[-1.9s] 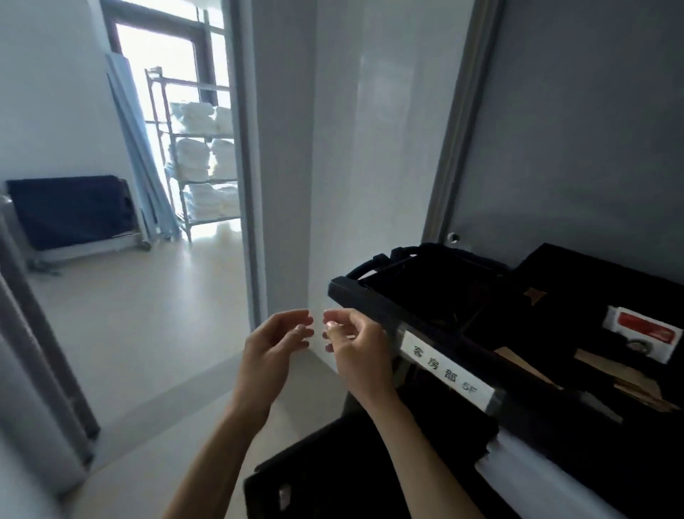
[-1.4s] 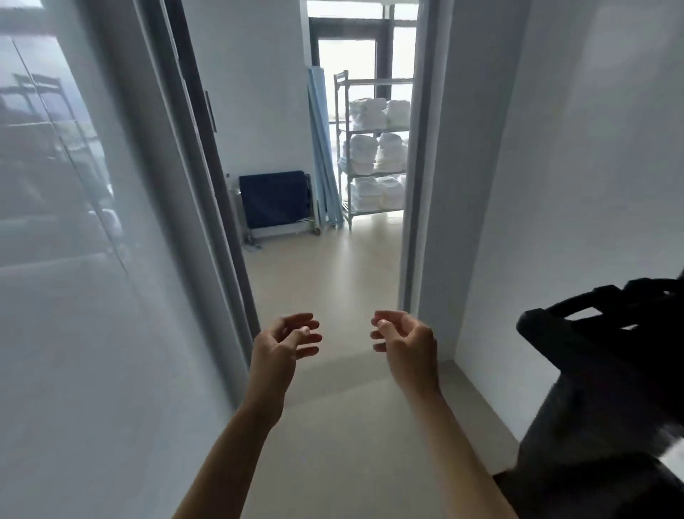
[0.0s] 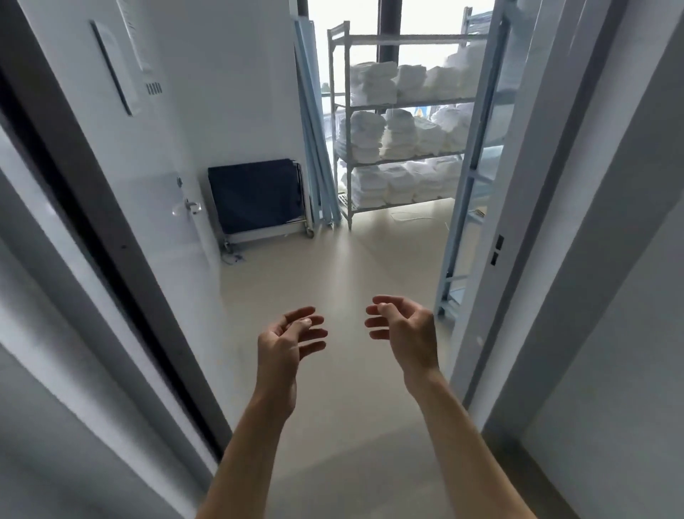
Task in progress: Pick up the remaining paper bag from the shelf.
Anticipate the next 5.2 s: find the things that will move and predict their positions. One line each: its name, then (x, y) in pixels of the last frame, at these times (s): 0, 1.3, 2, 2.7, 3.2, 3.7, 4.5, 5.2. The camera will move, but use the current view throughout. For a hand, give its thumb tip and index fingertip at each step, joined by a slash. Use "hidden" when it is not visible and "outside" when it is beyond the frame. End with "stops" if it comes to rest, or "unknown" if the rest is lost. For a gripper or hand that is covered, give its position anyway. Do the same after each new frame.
left hand: (304, 327)/(314, 316) (346, 161)/(349, 159) (379, 140)/(382, 138) (409, 130)/(411, 129) (447, 124)/(449, 122) (496, 134)/(498, 132) (519, 160)/(520, 161) (525, 213)/(538, 216)
right hand: (385, 309)/(375, 303) (373, 158)/(369, 158) (402, 141)/(399, 140) (429, 132)/(427, 131) (467, 127)/(466, 125) (504, 140)/(503, 137) (512, 168)/(517, 165) (500, 213)/(497, 215)

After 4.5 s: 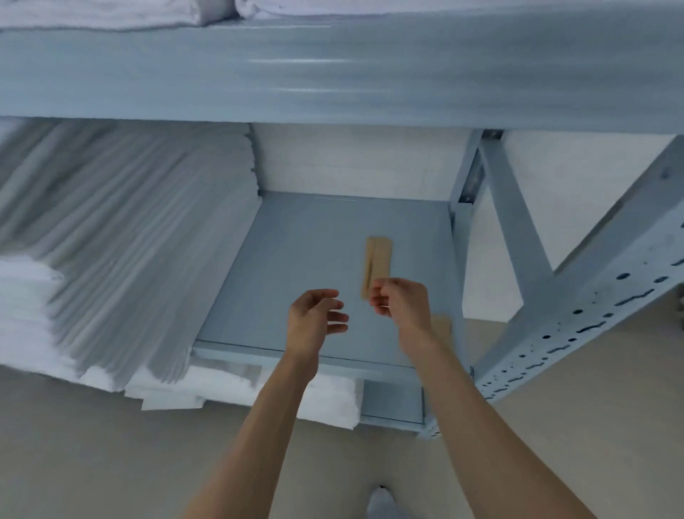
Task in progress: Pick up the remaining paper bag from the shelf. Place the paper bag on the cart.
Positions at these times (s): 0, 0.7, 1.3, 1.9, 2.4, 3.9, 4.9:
long narrow brown paper packets: (376, 266) (376, 266) (375, 283) (395, 283) (431, 323) outside outside
short wide brown paper packets: (440, 329) (440, 329) (406, 329) (401, 309) (434, 359) outside outside
left hand: (327, 308)/(335, 300) (380, 286)/(353, 279) (375, 309)/(376, 305) (367, 325)/(387, 316) (414, 358)/(428, 361) outside outside
right hand: (383, 297)/(369, 289) (409, 324)/(440, 307) (390, 328)/(428, 315) (387, 296)/(431, 299) (445, 353)/(475, 350) outside outside

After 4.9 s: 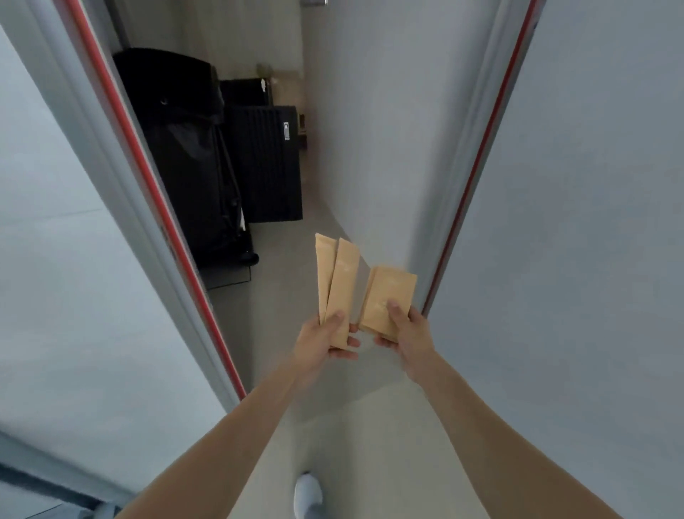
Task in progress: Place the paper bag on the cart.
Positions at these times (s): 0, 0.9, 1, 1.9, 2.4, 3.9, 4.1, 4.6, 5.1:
long narrow brown paper packets: (336, 290) (320, 148) (321, 138) (310, 86) (306, 83) (227, 66) (225, 66) (209, 58) (183, 53)
short wide brown paper packets: (387, 303) (353, 156) (351, 145) (330, 93) (325, 86) (230, 65) (224, 66) (206, 57) (179, 56)
left hand: (344, 311)/(349, 319) (326, 156)/(328, 162) (327, 143)/(328, 150) (314, 92)/(317, 96) (310, 87)/(310, 91) (233, 67)/(232, 71) (231, 67)/(229, 72) (214, 60)/(212, 64) (188, 53)/(184, 60)
right hand: (388, 300)/(385, 303) (358, 152)/(351, 165) (355, 138)/(349, 151) (332, 90)/(330, 99) (326, 84)/(324, 92) (231, 61)/(230, 68) (224, 61)/(223, 68) (206, 53)/(205, 60) (179, 52)/(177, 58)

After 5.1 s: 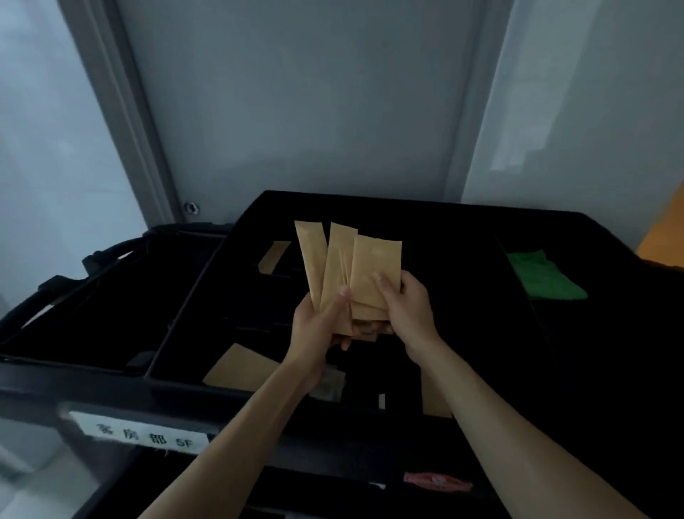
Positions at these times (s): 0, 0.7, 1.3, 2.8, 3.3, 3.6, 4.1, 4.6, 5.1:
long narrow brown paper packets: (327, 275) (277, 254) (214, 261) (197, 288) (208, 280) (218, 278) (272, 273) (286, 277) (279, 237)
short wide brown paper packets: (374, 278) (315, 278) (300, 275) (246, 369) (238, 372) stops
left hand: (352, 288)/(353, 292) (307, 295)/(294, 284) (233, 282)/(232, 288) (211, 318)/(207, 312) (218, 310)/(217, 308) (226, 305)/(227, 303) (270, 290)/(283, 286) (283, 284)/(282, 284) (276, 236)/(277, 246)
right hand: (377, 270)/(375, 276) (322, 271)/(313, 272) (306, 273)/(304, 264) (237, 375)/(244, 350) (230, 362)/(239, 349) (229, 363)/(239, 352) (276, 271)/(267, 276) (290, 278)/(284, 281) (283, 243)/(280, 246)

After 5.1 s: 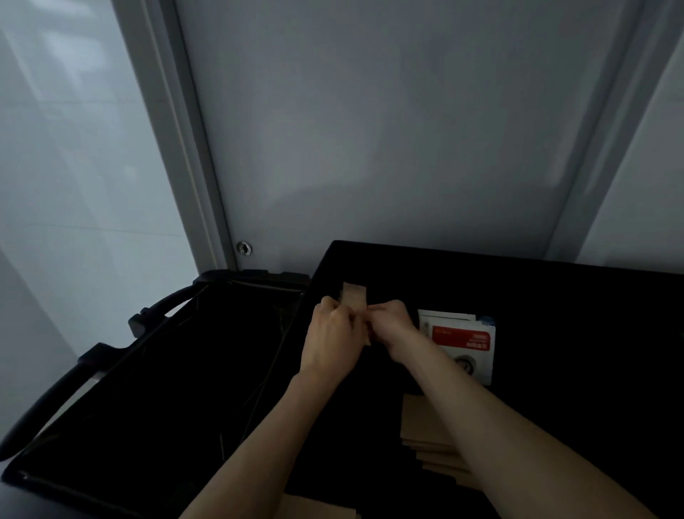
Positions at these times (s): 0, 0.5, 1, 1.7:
long narrow brown paper packets: (356, 310) (341, 308) (342, 304) (339, 299)
left hand: (355, 313)/(354, 324) (340, 336)/(342, 333) (334, 327)/(334, 320) (339, 319)/(345, 321)
right hand: (358, 314)/(353, 318) (344, 318)/(350, 321) (344, 320)/(343, 333) (350, 304)/(350, 302)

